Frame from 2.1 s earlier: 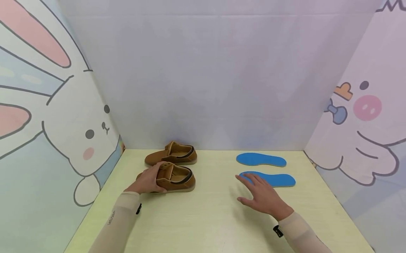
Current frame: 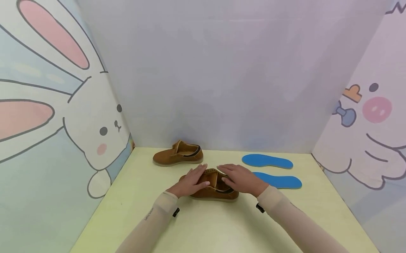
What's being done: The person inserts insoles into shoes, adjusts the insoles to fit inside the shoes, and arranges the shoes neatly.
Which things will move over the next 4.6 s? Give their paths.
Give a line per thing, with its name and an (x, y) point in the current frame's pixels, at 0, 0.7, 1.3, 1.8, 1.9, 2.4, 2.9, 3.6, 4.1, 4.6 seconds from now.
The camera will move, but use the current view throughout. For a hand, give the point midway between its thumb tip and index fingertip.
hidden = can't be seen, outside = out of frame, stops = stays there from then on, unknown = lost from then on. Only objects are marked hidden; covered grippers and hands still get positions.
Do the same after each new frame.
left hand: (208, 175) (210, 184) (214, 191) (216, 194) (216, 194) (217, 195) (212, 196) (207, 194) stops

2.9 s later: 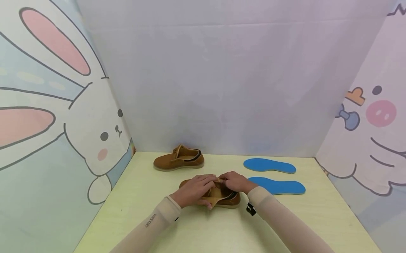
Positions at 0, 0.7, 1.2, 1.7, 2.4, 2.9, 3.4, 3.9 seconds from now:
left hand: (212, 202) (207, 200) (206, 201) (208, 198) (207, 198) (205, 196) stops

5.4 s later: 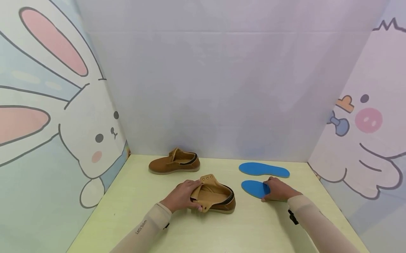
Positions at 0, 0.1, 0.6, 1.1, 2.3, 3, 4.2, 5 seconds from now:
blue insole: (266, 190) (266, 191) (268, 191) (268, 191) (252, 177) (231, 185) (219, 190) (207, 191)
right hand: (264, 194) (264, 194) (267, 196) (269, 196) (254, 184) (237, 191) (224, 194) (210, 197)

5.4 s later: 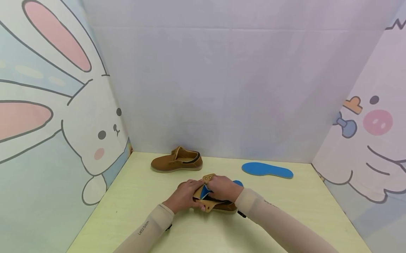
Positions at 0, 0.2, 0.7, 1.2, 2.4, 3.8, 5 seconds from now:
right hand: (210, 197) (209, 197) (204, 196) (203, 195) (204, 198) (212, 206) (223, 203)

